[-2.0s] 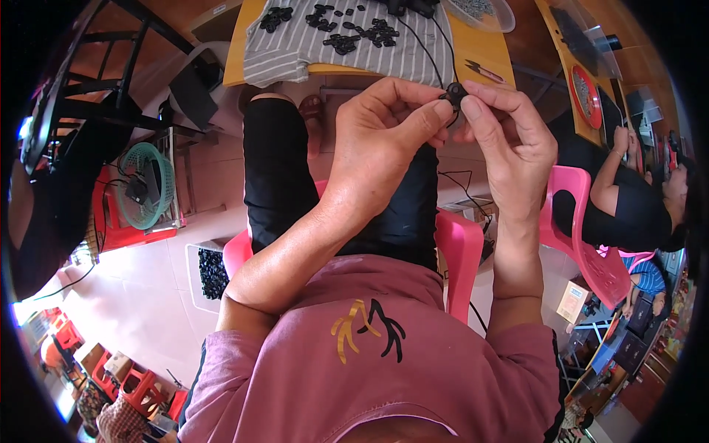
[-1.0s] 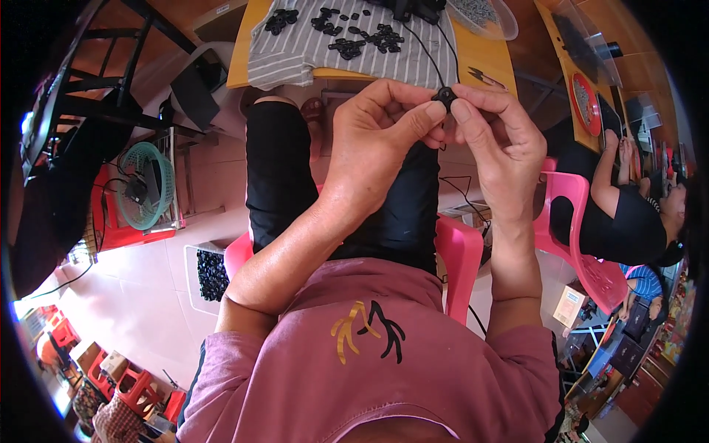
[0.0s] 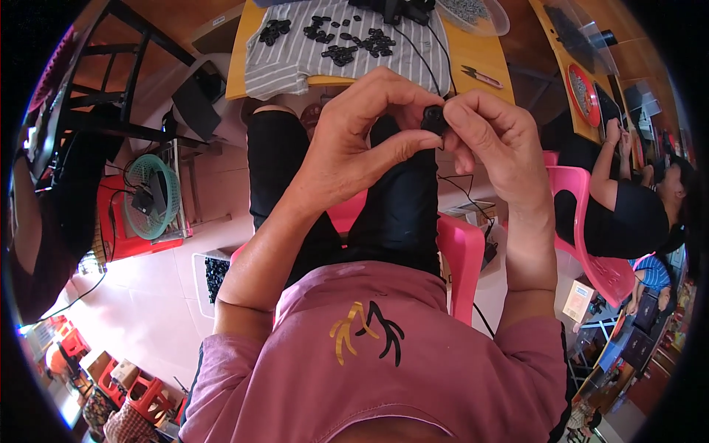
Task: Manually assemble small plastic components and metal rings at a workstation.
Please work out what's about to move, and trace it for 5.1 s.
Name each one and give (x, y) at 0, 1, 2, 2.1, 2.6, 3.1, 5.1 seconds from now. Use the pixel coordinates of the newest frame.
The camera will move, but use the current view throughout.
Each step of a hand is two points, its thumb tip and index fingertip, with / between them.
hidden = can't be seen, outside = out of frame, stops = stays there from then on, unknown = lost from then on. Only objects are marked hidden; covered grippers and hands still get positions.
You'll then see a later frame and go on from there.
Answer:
black plastic clip assembly: (434, 119) (412, 41) hidden hidden hidden hidden hidden
left hand: (433, 143)/(434, 105) (401, 81)/(394, 52) (373, 71)/(374, 60) (372, 71)/(373, 61) (373, 70)/(373, 61) (375, 75)/(374, 65) (365, 53)/(366, 48)
right hand: (456, 111)/(439, 124) (429, 32)/(426, 51) (480, 22)/(483, 22) (484, 24)/(487, 25) (482, 28)/(482, 27) (478, 28)/(479, 28) (496, 10)/(498, 11)

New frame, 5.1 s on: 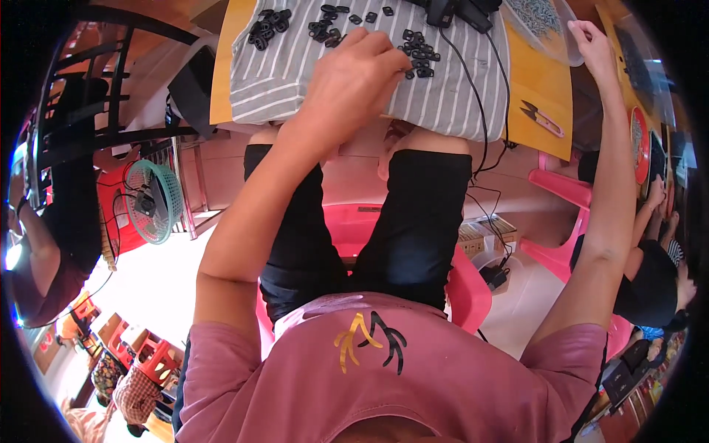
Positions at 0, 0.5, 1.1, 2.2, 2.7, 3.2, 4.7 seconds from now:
small black plastic buckle piece: hidden hidden (442, 107) (468, 99) (460, 98) (458, 96) (427, 227)
left hand: (396, 72)/(397, 63) (413, 64)/(412, 55) (435, 113)/(436, 103) (461, 102)/(470, 92) (452, 103)/(464, 91) (450, 101)/(461, 89) (410, 241)/(419, 203)
right hand: (570, 24)/(572, 24) (504, 61)/(503, 54) (456, 103)/(450, 92) (565, 50)/(568, 49) (569, 60)/(573, 57) (566, 59)/(568, 56) (460, 229)/(451, 202)

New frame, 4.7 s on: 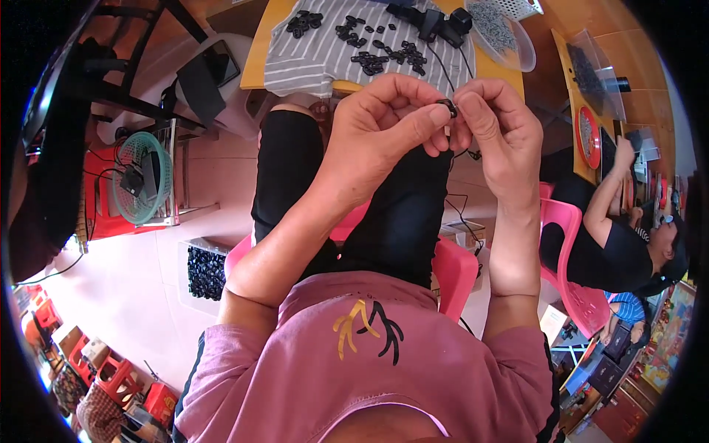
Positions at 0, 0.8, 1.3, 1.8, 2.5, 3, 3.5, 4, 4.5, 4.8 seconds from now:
small black plastic buckle piece: (446, 107) (452, 118) (444, 117) (439, 131) (430, 120) (427, 111) (436, 113) (436, 119) (415, 113) (381, 104)
small metal spring: (453, 106) (455, 113) (455, 117) (446, 119) (436, 121) (431, 112) (441, 112) (418, 108) (398, 105) (388, 104)
left hand: (440, 110)/(439, 97) (451, 125)/(449, 115) (439, 118)/(440, 112) (437, 136)/(436, 129) (429, 120)/(427, 118) (424, 113)/(423, 110) (429, 109)/(432, 108) (437, 124)/(434, 117) (416, 115)/(414, 109) (380, 106)/(379, 103)
right hand: (466, 100)/(457, 97) (467, 118)/(465, 114) (471, 116)/(467, 108) (452, 132)/(451, 134) (444, 124)/(450, 118) (438, 111)/(443, 110) (451, 114)/(453, 110) (447, 120)/(449, 123) (424, 112)/(425, 114) (411, 83)/(413, 85)

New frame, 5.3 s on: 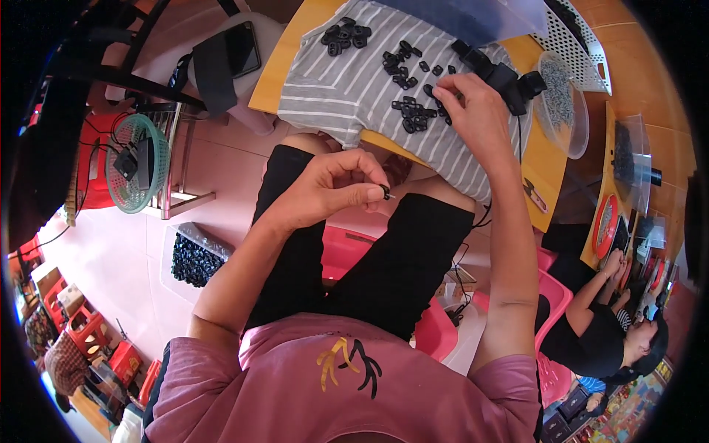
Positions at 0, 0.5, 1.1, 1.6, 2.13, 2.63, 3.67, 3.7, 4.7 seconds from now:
small black plastic buckle piece: (384, 192) (393, 167) (476, 207) (480, 265) (494, 291) (496, 317) (495, 305) (495, 305) (485, 326)
oval black plastic cap: hidden (432, 83) (510, 165) (508, 237) (524, 291) (520, 313) (503, 303) (504, 303) (492, 323)
small metal spring: (391, 196) (400, 168) (480, 210) (484, 267) (498, 295) (504, 317) hidden hidden hidden
left hand: (379, 192)/(381, 186) (389, 172)/(391, 165) (468, 209)/(477, 195) (471, 268)/(482, 246) (486, 294)/(490, 276) (491, 322)/(496, 304) (487, 311)/(489, 295) (487, 310)/(488, 297) (477, 345)/(503, 311)
right hand: (444, 91)/(448, 89) (440, 91)/(442, 80) (517, 182)/(527, 157) (516, 248)/(523, 234) (535, 305)/(546, 277) (523, 326)/(536, 304) (509, 318)/(519, 298) (507, 318)/(518, 298) (525, 335)/(510, 316)

